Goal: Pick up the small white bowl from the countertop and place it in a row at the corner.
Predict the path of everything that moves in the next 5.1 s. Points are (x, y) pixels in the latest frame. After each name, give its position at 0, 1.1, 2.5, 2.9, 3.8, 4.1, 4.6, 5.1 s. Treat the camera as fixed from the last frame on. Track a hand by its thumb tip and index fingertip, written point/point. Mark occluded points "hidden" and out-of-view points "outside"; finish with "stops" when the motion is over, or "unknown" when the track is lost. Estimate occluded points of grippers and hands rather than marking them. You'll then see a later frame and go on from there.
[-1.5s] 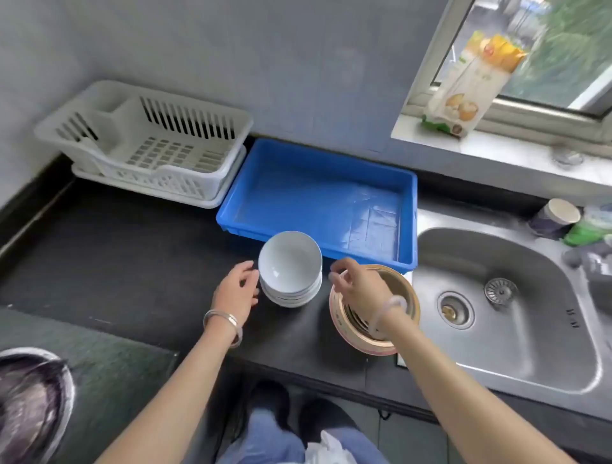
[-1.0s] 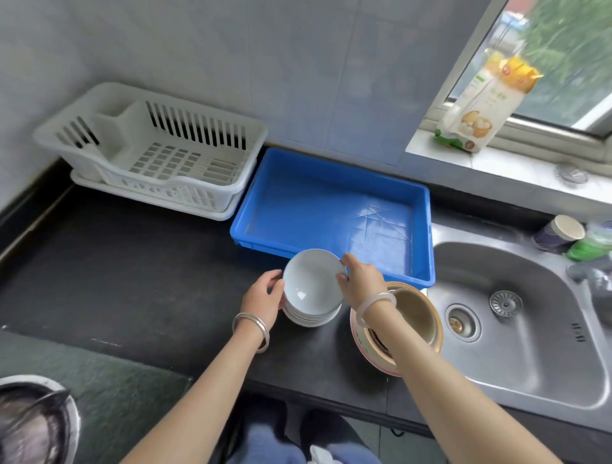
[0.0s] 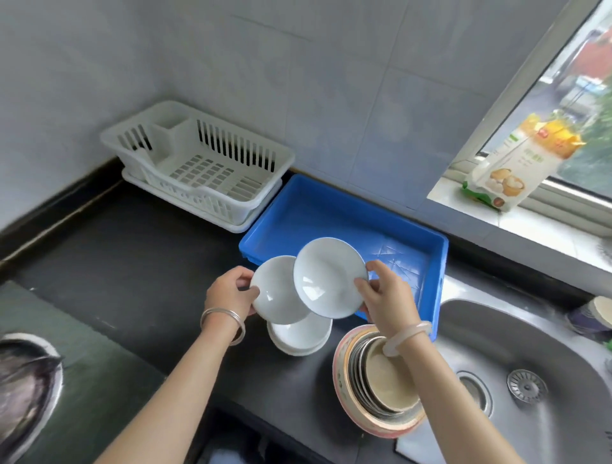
small white bowl: (330, 277) (130, 216) (102, 195) stops
small white bowl: (281, 289) (73, 245) (53, 225) stops
small white bowl: (301, 330) (301, 330) (301, 330) (301, 330) (301, 330) (301, 330) (306, 314) (334, 303)
left hand: (256, 287)/(260, 279) (55, 265)/(47, 259) (50, 242)/(38, 241) (50, 244)/(43, 242) (253, 288)/(256, 279) (276, 312)/(278, 295) (267, 304)/(276, 297) (275, 303)/(280, 299)
right hand: (358, 278)/(358, 277) (156, 219)/(155, 211) (120, 202)/(128, 201) (116, 197)/(126, 199) (276, 263)/(271, 264) (321, 306)/(325, 300) (332, 302)/(337, 303) (362, 298)/(366, 302)

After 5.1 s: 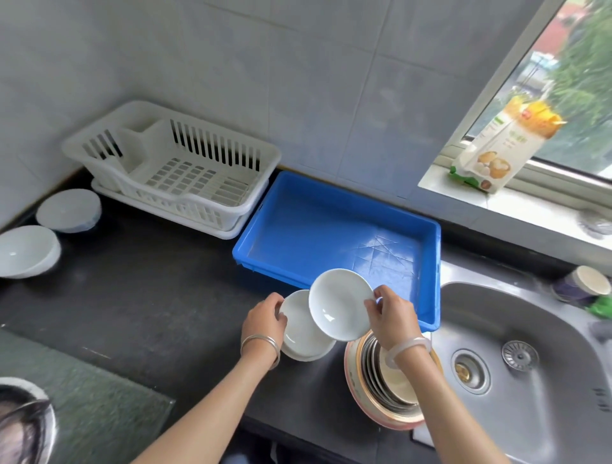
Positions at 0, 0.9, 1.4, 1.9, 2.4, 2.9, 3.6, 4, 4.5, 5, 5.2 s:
small white bowl: (341, 304) (235, 257) (132, 237) (124, 238) (123, 239) (115, 234) (110, 230) stops
small white bowl: (306, 325) (179, 280) (70, 289) (59, 282) (65, 283) stops
left hand: (280, 311)/(285, 306) (146, 294)/(146, 281) (43, 315)/(36, 306) (39, 307)/(30, 302) (42, 305)/(34, 301) (50, 302)/(44, 299) (54, 302)/(49, 299) (92, 309)/(97, 305) (260, 323)/(259, 310) (281, 340)/(273, 315) (280, 340)/(274, 319)
right hand: (369, 296)/(372, 300) (269, 252)/(270, 259) (166, 232)/(168, 234) (154, 235)/(158, 238) (149, 243)/(157, 240) (138, 243)/(149, 237) (132, 235)/(143, 234) (161, 241)/(157, 245) (319, 299)/(319, 297) (329, 317)/(334, 309) (336, 312)/(337, 309)

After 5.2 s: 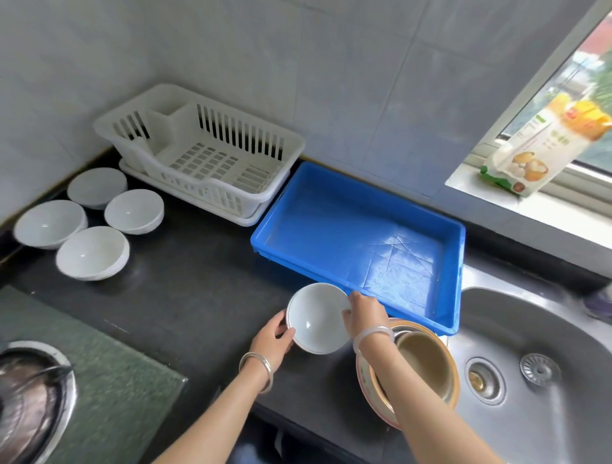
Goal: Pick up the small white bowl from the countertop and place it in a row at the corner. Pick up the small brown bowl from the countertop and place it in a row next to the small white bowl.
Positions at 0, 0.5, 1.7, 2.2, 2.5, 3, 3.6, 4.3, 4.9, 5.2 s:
small white bowl: (319, 318) (336, 303) (218, 258) (201, 248) (198, 249) (183, 237) (178, 235) stops
larger cream-white bowl: hidden (315, 329) (148, 296) (139, 292) (139, 290) (140, 286) (141, 284) (136, 284) stops
left hand: (293, 330)/(287, 309) (296, 329)/(291, 309) (125, 323)/(121, 308) (116, 318)/(112, 305) (119, 314)/(111, 302) (121, 310)/(115, 300) (121, 310)/(114, 305) (300, 314)/(304, 306) (395, 347)/(401, 333) (398, 344)/(398, 336)
right hand: (351, 307)/(351, 305) (367, 301)/(365, 306) (243, 258)/(242, 254) (221, 253)/(225, 247) (215, 260)/(219, 255) (200, 251)/(203, 246) (195, 246)/(204, 246) (334, 287)/(328, 286) (442, 361)/(447, 360) (451, 355)/(458, 358)

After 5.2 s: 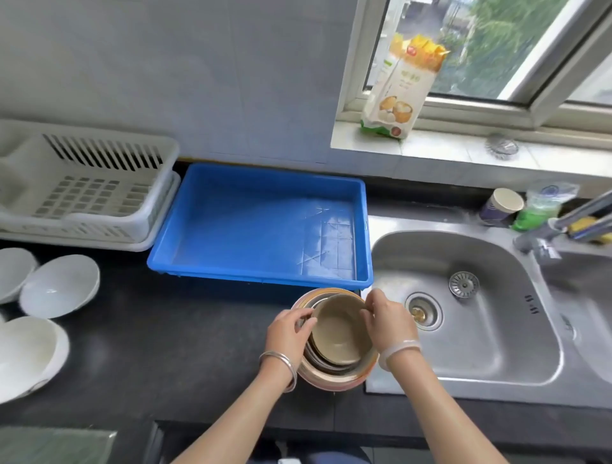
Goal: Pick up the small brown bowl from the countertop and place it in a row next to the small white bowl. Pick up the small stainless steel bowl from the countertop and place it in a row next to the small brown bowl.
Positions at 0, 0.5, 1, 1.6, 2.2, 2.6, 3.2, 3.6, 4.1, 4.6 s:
small brown bowl: (340, 329) (362, 315) (365, 298) (236, 285) (124, 301) (119, 307) stops
small brown bowl: hidden (331, 340) (326, 313) (191, 322) (99, 373) (96, 374) (93, 375) (89, 376) stops
left hand: (313, 315)/(314, 307) (313, 317)/(313, 319) (298, 305)/(298, 307) (161, 340)/(160, 341) (69, 401)/(68, 401) (66, 405)/(62, 404) (60, 407)/(60, 396) (62, 399)/(69, 392) (218, 317)/(223, 307) (307, 323)/(308, 303)
right hand: (365, 307)/(370, 307) (383, 305)/(390, 306) (386, 293)/(382, 285) (261, 277)/(257, 270) (156, 293)/(155, 284) (147, 302)/(152, 289) (141, 304)/(149, 293) (150, 298)/(153, 289) (300, 287)/(295, 287) (350, 313)/(350, 306)

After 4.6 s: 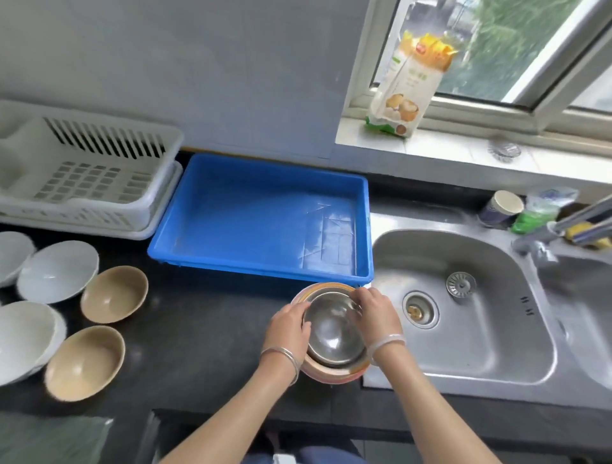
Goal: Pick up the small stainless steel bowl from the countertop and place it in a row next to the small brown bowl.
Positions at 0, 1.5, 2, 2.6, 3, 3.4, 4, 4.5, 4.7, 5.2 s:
small stainless steel bowl: (334, 328) (353, 288) (239, 292) (178, 308) (177, 308) stops
small stainless steel bowl: hidden (308, 311) (206, 343) (160, 376) (160, 380) (157, 381) (156, 381) (148, 384) stops
left hand: (308, 316)/(309, 297) (278, 309)/(277, 306) (166, 363)/(162, 362) (120, 405)/(115, 404) (120, 409)/(114, 407) (118, 408)/(115, 397) (110, 402)/(108, 388) (222, 327)/(218, 313) (288, 314)/(279, 296) (304, 324)/(301, 307)
right hand: (350, 308)/(350, 301) (375, 284)/(373, 276) (270, 282)/(268, 276) (207, 294)/(208, 287) (205, 296)/(207, 287) (201, 299)/(206, 289) (202, 296)/(205, 290) (294, 286)/(290, 286) (348, 312)/(354, 300) (364, 331)/(370, 324)

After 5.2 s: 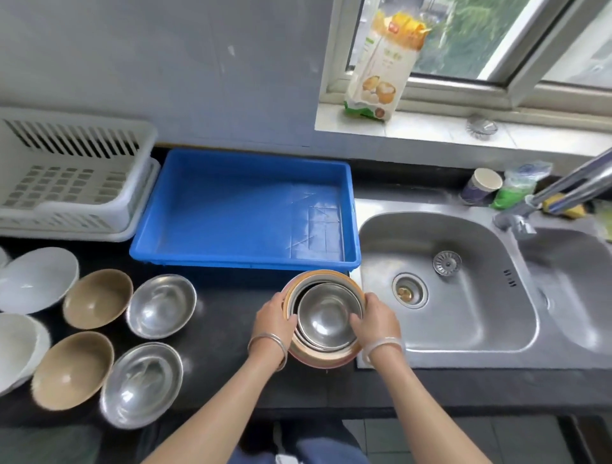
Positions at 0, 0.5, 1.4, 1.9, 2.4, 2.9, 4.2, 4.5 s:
small stainless steel bowl: (329, 317) (331, 313) (329, 315) (341, 309) (353, 305) (363, 300) (232, 302) (228, 302)
stainless steel bowl: hidden hidden hidden (317, 325) (317, 325) (324, 318) (221, 376) (222, 376)
left hand: (295, 313)/(291, 296) (297, 302)/(293, 302) (299, 312)/(291, 296) (295, 312)/(292, 294) (295, 306)/(294, 304) (292, 290)/(295, 292) (184, 377)/(189, 371) (183, 372)/(187, 367)
right hand: (355, 314)/(361, 307) (363, 304)/(365, 303) (356, 310)/(362, 306) (368, 299)/(370, 314) (379, 303)/(376, 316) (387, 301)/(385, 315) (251, 286)/(252, 283) (250, 288)/(251, 288)

